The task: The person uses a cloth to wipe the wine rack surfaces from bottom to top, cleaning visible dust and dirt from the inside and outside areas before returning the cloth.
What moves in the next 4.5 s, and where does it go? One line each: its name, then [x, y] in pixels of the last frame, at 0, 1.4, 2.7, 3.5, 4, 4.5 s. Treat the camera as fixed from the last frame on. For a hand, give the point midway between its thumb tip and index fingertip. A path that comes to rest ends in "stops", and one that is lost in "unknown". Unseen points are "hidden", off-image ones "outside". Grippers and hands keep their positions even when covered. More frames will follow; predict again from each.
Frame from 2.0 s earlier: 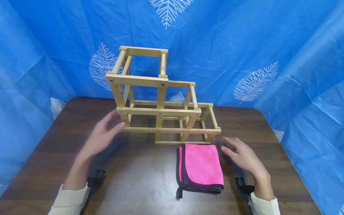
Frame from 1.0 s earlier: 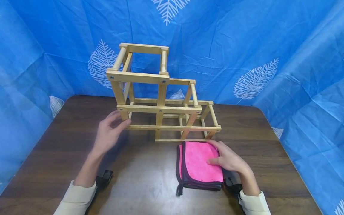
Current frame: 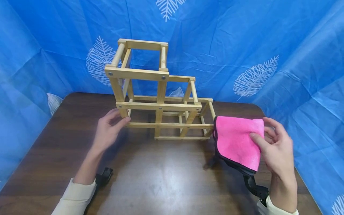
pink cloth with dark trim: [239, 143] [214, 129] [212, 126] [213, 127] [210, 126] [209, 124]
right hand: [257, 127] [212, 126] [208, 131] [213, 132] [208, 130] [200, 129]

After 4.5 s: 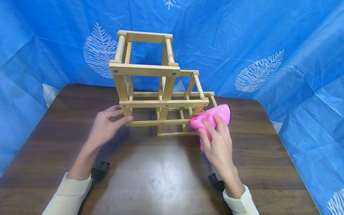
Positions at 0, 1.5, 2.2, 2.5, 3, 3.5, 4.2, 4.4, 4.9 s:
pink cloth with dark trim: [211, 121] [193, 127] [172, 127] [166, 127] [147, 129] [144, 127] [163, 128] [171, 127] [193, 126]
right hand: [202, 126] [182, 131] [159, 133] [153, 133] [133, 133] [132, 134] [155, 137] [164, 134] [195, 123]

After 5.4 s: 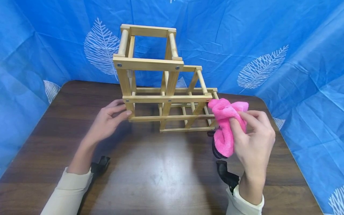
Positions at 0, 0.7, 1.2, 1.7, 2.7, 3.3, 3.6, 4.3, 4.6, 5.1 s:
pink cloth with dark trim: [226, 124] [216, 115] [215, 114] [211, 116] [211, 117] [208, 115] [207, 119] [216, 128] [224, 133] [216, 135]
right hand: [236, 114] [216, 110] [216, 111] [209, 114] [216, 114] [211, 112] [207, 119] [219, 131] [227, 134] [210, 131]

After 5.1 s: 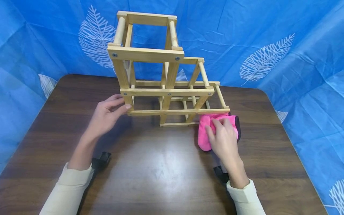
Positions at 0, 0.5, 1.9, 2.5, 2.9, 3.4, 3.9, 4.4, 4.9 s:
pink cloth with dark trim: [217, 130] [215, 131] [200, 134] [189, 133] [192, 134] [200, 135] [188, 134] [177, 136] [192, 135]
right hand: [211, 125] [199, 133] [186, 131] [175, 131] [182, 135] [189, 134] [176, 135] [164, 141] [180, 135]

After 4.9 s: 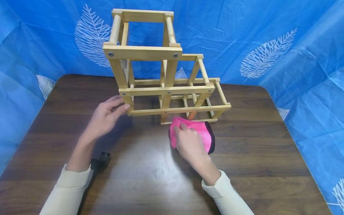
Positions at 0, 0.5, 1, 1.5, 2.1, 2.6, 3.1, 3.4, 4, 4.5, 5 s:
pink cloth with dark trim: [192, 135] [203, 134] [218, 132] [219, 132] [229, 111] [227, 112] [216, 117] [214, 114] [213, 112] [231, 102] [221, 94]
right hand: [180, 135] [191, 132] [207, 127] [221, 123] [232, 107] [212, 112] [202, 117] [207, 114] [206, 112] [236, 97] [217, 90]

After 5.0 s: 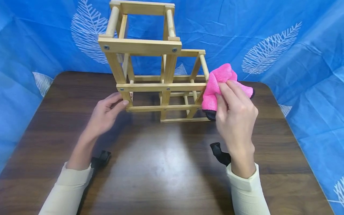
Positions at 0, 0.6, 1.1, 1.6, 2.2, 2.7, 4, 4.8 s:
pink cloth with dark trim: [223, 90] [215, 92] [191, 93] [165, 95] [152, 96] [184, 96] [223, 97] [228, 95]
left hand: [129, 98] [129, 97] [129, 97] [130, 97] [129, 99] [130, 98] [129, 97] [169, 104]
right hand: [219, 87] [194, 96] [167, 101] [142, 104] [127, 107] [163, 102] [221, 94] [234, 89]

